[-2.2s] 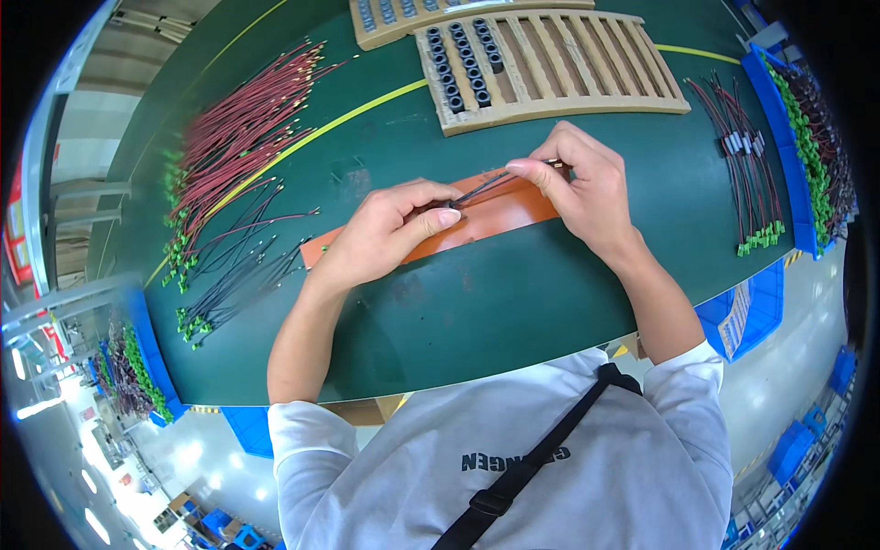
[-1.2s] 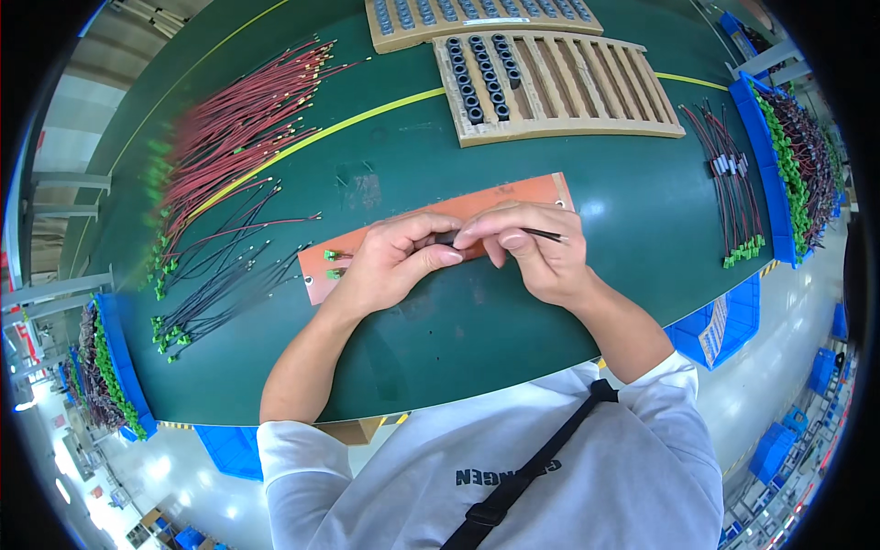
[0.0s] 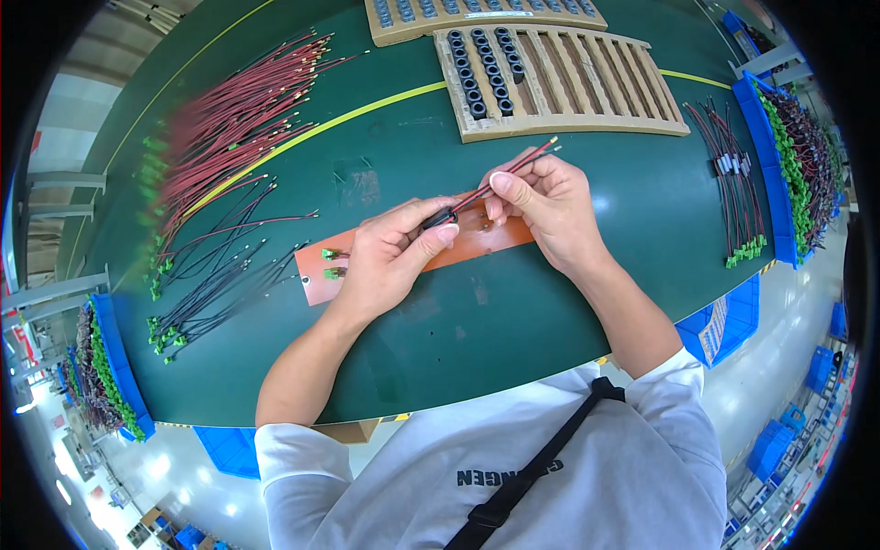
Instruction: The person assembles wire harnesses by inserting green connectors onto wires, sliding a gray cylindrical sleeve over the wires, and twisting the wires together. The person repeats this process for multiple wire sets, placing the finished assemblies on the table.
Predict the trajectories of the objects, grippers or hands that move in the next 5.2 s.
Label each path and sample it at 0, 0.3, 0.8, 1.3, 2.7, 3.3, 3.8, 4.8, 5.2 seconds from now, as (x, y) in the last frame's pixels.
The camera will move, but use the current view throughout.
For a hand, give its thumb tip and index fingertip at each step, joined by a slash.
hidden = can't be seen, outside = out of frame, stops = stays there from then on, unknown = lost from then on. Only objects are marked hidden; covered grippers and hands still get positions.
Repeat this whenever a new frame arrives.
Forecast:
red and black wire harness with gray sleeve: (440, 219) (444, 220) (444, 218) (457, 232) (736, 172) hidden hidden hidden hidden
left hand: (452, 233)/(460, 201) (453, 234)/(460, 204) (452, 234)/(462, 201) (458, 242)/(470, 218) (500, 336)/(521, 321) (511, 333)/(527, 319) (461, 274)/(475, 259) (188, 237)/(191, 225) (211, 234)/(210, 226)
right hand: (496, 179)/(490, 179) (505, 167)/(492, 164) (508, 165)/(484, 174) (532, 165)/(507, 184) (701, 151)/(713, 143) (660, 125)/(672, 107) (566, 99)/(566, 89) (534, 56)/(542, 59) (532, 56)/(542, 62)

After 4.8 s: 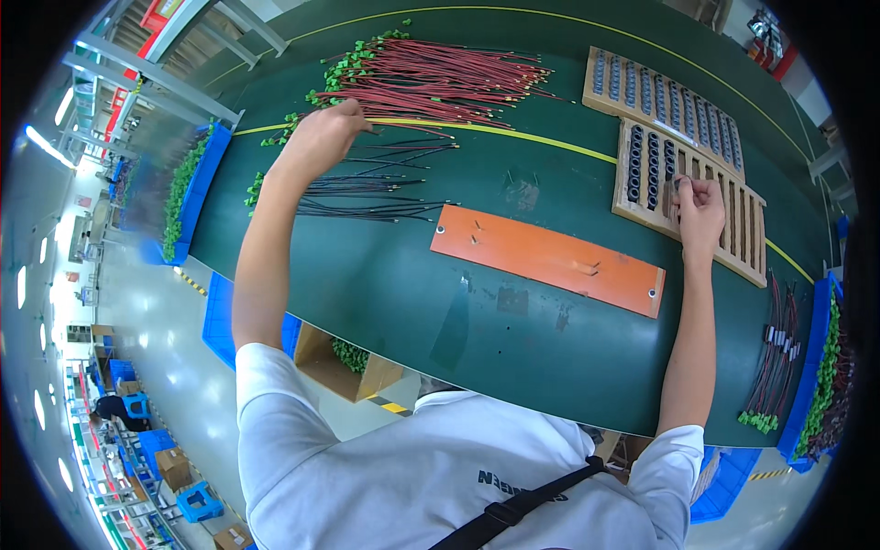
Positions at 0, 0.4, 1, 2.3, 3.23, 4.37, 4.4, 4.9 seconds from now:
gray cylindrical sleeve: (678, 184) (678, 184) (682, 186) (684, 182) (645, 286) (647, 290) (646, 290) (643, 264)
red and black wire pair with green connectors: hidden hidden (372, 146) (209, 93) (527, 303) (525, 311) (524, 311) (522, 272)
left hand: (361, 135)/(369, 128) (373, 148)/(377, 142) (375, 147)/(377, 142) (165, 76)/(162, 68) (587, 273)/(593, 282) (589, 279)/(596, 296) (590, 279)/(596, 297) (585, 266)/(589, 271)
right hand: (684, 178)/(687, 184) (682, 178)/(686, 186) (682, 178)/(686, 188) (689, 178)/(687, 171) (617, 264)/(603, 257) (614, 266)/(604, 266) (615, 265)/(604, 268) (649, 253)/(649, 239)

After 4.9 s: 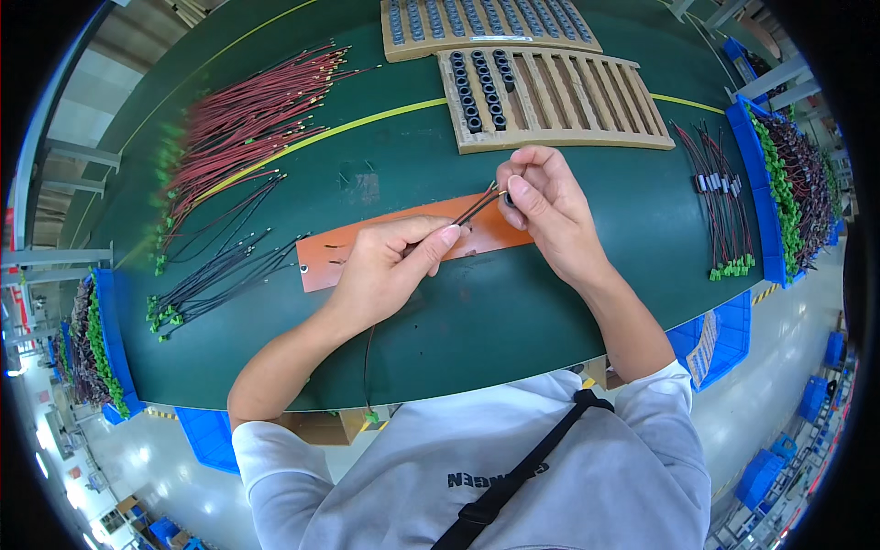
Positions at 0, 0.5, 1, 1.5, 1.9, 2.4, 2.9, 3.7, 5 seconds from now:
gray cylindrical sleeve: (510, 199) (516, 194) (514, 196) (518, 199) (493, 225) (549, 162) (418, 263) (409, 229) (405, 233)
red and black wire pair with green connectors: (392, 272) (395, 271) (395, 263) (402, 277) (417, 264) (455, 237) (485, 232) (441, 221) (438, 217)
left hand: (452, 231)/(464, 230) (454, 228)/(459, 210) (445, 225)/(452, 203) (461, 247)/(470, 227) (475, 239)/(480, 240) (431, 252)/(444, 256) (405, 278)/(412, 273) (311, 252)/(317, 234) (319, 254)/(274, 199)
right hand: (516, 179)/(512, 164) (528, 174)/(520, 168) (531, 170)/(518, 164) (524, 177)/(525, 168) (494, 211)/(484, 169) (564, 145)/(525, 136) (431, 245)/(403, 247) (419, 210)/(394, 220) (411, 212)/(397, 221)

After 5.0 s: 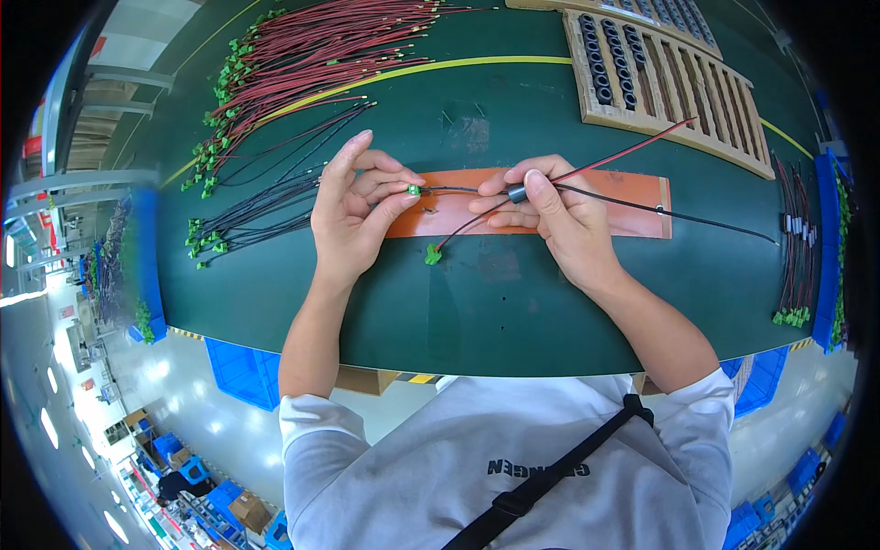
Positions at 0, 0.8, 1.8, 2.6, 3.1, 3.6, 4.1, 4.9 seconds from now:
gray cylindrical sleeve: (518, 194) (518, 191) (511, 198) (491, 229) (502, 212) (501, 195) stops
red and black wire pair with green connectors: (557, 186) (555, 185) (562, 192) (473, 185) (467, 162) (460, 166) (461, 175) (468, 194)
left hand: (406, 197)/(365, 126) (438, 258)/(432, 230) (417, 216)/(408, 154) (460, 202)/(480, 167) (352, 181)/(352, 166) (453, 205)/(443, 194) (445, 218)/(438, 214) (469, 241)/(467, 241)
right hand: (531, 173)/(509, 179) (530, 172)/(509, 178) (521, 187)/(503, 179) (482, 221)/(489, 217) (490, 195)/(493, 202) (493, 167)/(488, 184) (492, 161)/(486, 180) (492, 157)/(486, 177)

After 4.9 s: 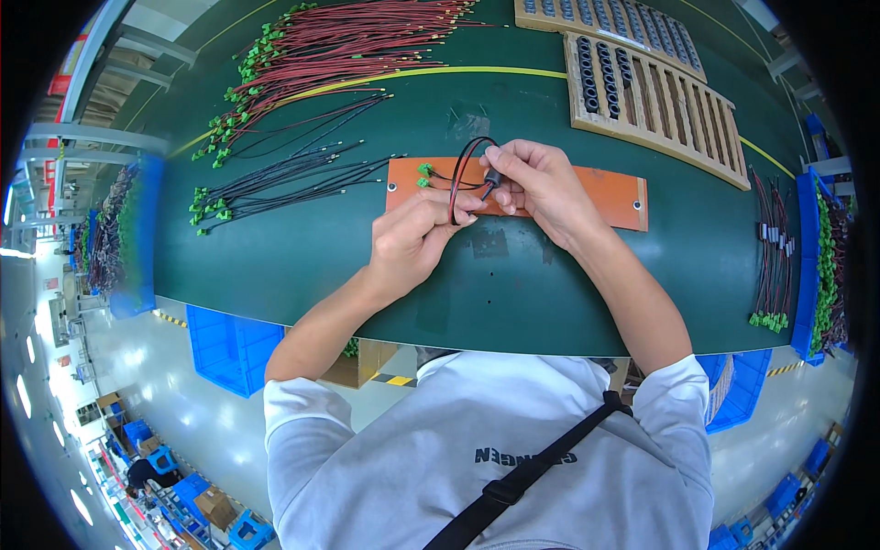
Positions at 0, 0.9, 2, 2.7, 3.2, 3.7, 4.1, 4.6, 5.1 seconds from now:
gray cylindrical sleeve: (492, 179) (502, 176) (517, 186) (515, 185) (513, 192) (516, 190) (534, 188) (551, 193) hidden
red and black wire pair with green connectors: (467, 176) (480, 186) (519, 189) (517, 191) (516, 192) (516, 190) (529, 188) (539, 191) (574, 193)
left hand: (465, 218)/(463, 216) (503, 193)/(500, 165) (546, 188)/(548, 196) (543, 190)/(543, 199) (530, 152)/(536, 152) (505, 203)/(504, 187) (530, 193)/(534, 167) (548, 200)/(549, 166) (603, 190)/(598, 192)
right hand: (491, 147)/(484, 165) (521, 171)/(520, 162) (583, 184)/(579, 193) (586, 182)/(581, 195) (590, 186)/(602, 198) (593, 196)/(604, 206) (588, 198)/(603, 207) (613, 192)/(629, 208) (628, 195)/(638, 213)

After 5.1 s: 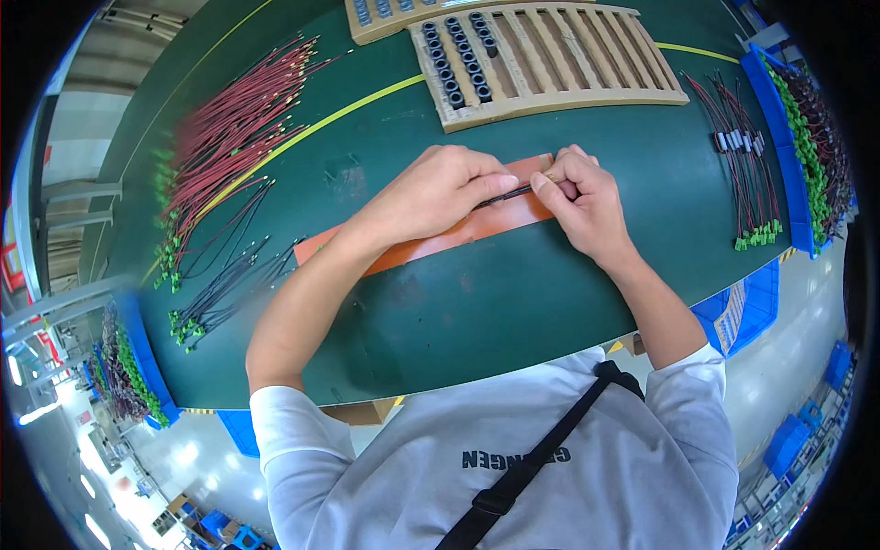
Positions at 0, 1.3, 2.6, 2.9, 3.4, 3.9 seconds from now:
gray cylindrical sleeve: hidden (429, 222) (420, 212) (455, 231) (420, 227) (430, 210)
red and black wire pair with green connectors: (474, 205) (431, 222) (420, 212) (455, 231) (420, 227) (430, 210)
left hand: (503, 190)/(503, 190) (432, 235)/(446, 213) (432, 217)/(439, 177) (453, 245)/(464, 206) (441, 233)/(430, 182) (428, 220)/(435, 196)
right hand: (535, 180)/(555, 194) (519, 170)/(545, 181) (533, 148)/(527, 166) (579, 119)/(568, 141) (484, 172)/(470, 161) (481, 161)/(463, 178)

